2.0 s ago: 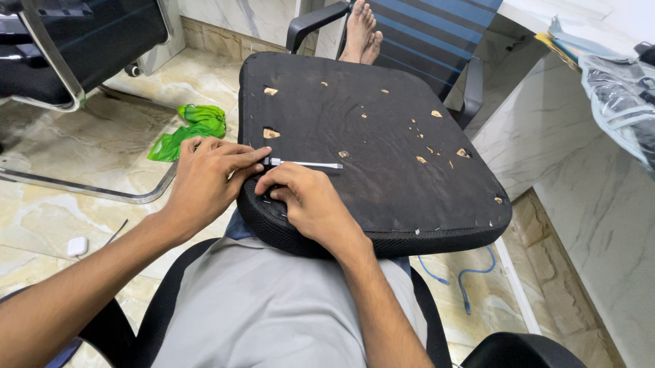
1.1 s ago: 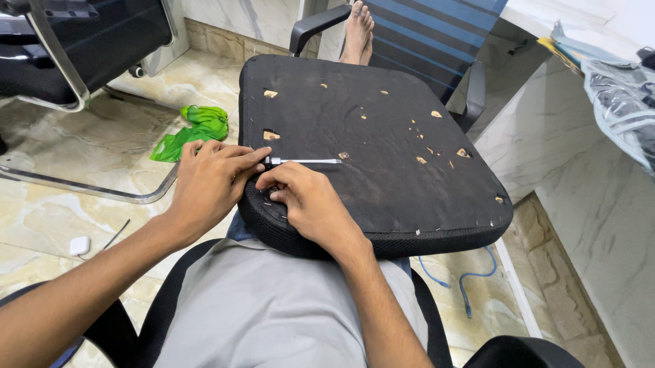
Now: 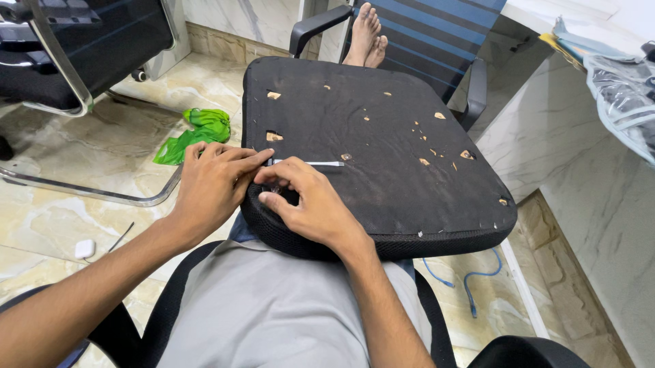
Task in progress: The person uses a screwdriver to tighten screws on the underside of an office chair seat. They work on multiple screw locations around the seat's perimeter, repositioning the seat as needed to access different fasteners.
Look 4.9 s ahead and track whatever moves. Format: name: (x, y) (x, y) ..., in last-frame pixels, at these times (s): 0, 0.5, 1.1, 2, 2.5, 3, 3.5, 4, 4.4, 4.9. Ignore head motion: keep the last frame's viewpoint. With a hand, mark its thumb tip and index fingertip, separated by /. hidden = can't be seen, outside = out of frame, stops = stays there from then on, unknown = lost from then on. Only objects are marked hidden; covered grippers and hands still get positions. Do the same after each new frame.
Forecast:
black-handled screwdriver: (276, 162) (276, 162) (277, 163) (276, 163) (278, 162) (276, 161) (278, 162) (278, 162) (315, 164) (277, 161)

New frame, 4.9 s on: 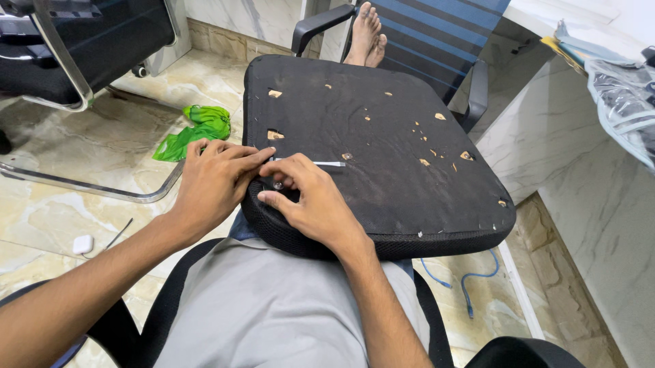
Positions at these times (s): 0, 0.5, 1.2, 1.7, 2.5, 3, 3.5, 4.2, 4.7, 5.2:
black-handled screwdriver: (277, 159) (276, 159) (277, 161) (278, 161) (278, 161) (275, 159) (280, 162) (294, 178) (296, 174) (394, 95)
small dark screw: (277, 185) (277, 185) hidden hidden (279, 184) (279, 180) (310, 148) (290, 156) (259, 131) hidden
left hand: (252, 172)/(270, 149) (256, 171)/(270, 150) (255, 170)/(269, 149) (257, 170)/(270, 149) (255, 171)/(270, 149) (255, 169)/(269, 150) (266, 171)/(274, 153) (291, 170)/(289, 155) (255, 115)/(259, 115) (344, 109)/(349, 109)
right hand: (271, 195)/(268, 174) (272, 193)/(269, 175) (274, 192)/(267, 179) (274, 191)/(267, 180) (288, 190)/(263, 179) (278, 186)/(264, 172) (302, 156)/(297, 134) (295, 155)/(295, 155) (307, 179)/(305, 169) (387, 102)/(376, 101)

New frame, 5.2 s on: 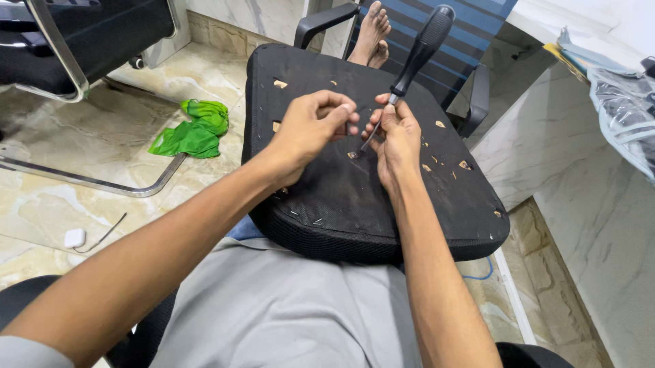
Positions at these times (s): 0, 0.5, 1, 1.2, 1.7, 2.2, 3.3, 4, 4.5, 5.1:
black-handled screwdriver: (395, 96) (383, 97) (372, 101) (373, 102) (372, 103) (378, 97) (367, 96) (348, 100) (346, 100) (367, 99)
left hand: (345, 109)/(350, 109) (336, 119)/(347, 128) (333, 120)/(342, 124) (334, 120)/(341, 123) (348, 136)/(351, 132) (357, 149)/(354, 139) (354, 149)/(344, 146) (347, 137)/(339, 140) (346, 135)/(338, 135) (352, 145)/(342, 144)
right hand: (388, 103)/(376, 101) (378, 101)/(367, 98) (364, 108)/(357, 106) (365, 107)/(358, 104) (362, 107)/(358, 105) (381, 89)/(369, 89) (369, 94)/(347, 97) (344, 111)/(345, 110) (339, 108)/(339, 109) (350, 109)/(353, 113)

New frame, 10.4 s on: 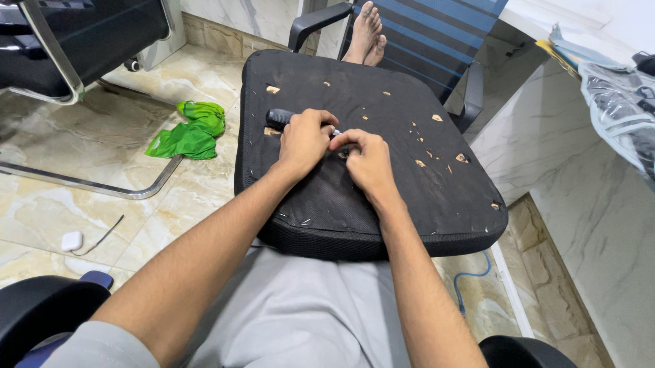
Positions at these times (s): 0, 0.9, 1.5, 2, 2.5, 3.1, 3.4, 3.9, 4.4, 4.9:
right hand: (350, 148)/(334, 138) (354, 132)/(355, 129) (355, 129)/(356, 126) (350, 128)/(353, 126) (353, 131)/(354, 129) (358, 126)/(361, 125) (357, 125)/(357, 125) (357, 126)/(356, 129) (350, 129)/(349, 127) (346, 144)/(344, 138)

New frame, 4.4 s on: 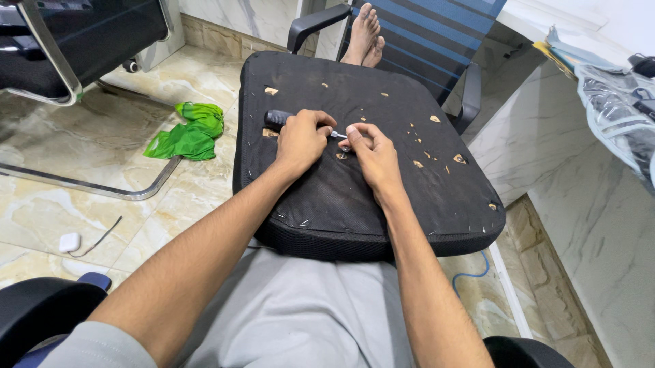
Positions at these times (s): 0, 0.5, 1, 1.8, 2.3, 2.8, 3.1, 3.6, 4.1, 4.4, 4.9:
small dark screw: (345, 149) (345, 149) hidden hidden (334, 162) (334, 162) hidden hidden hidden hidden hidden
left hand: (329, 128)/(331, 123) (328, 128)/(331, 123) (328, 128)/(331, 123) (329, 124)/(332, 120) (339, 127)/(342, 124) (332, 138)/(350, 111) (341, 145)/(349, 92) (343, 167)/(345, 139) (326, 146)/(333, 136) (329, 146)/(334, 141) (329, 146)/(333, 141)
right hand: (349, 130)/(348, 128) (345, 145)/(343, 139) (345, 142)/(347, 136) (334, 156)/(336, 140) (347, 145)/(348, 133) (338, 138)/(340, 132) (343, 139)/(342, 132) (350, 142)/(352, 136) (342, 145)/(346, 137) (339, 150)/(344, 139) (333, 148)/(349, 152)

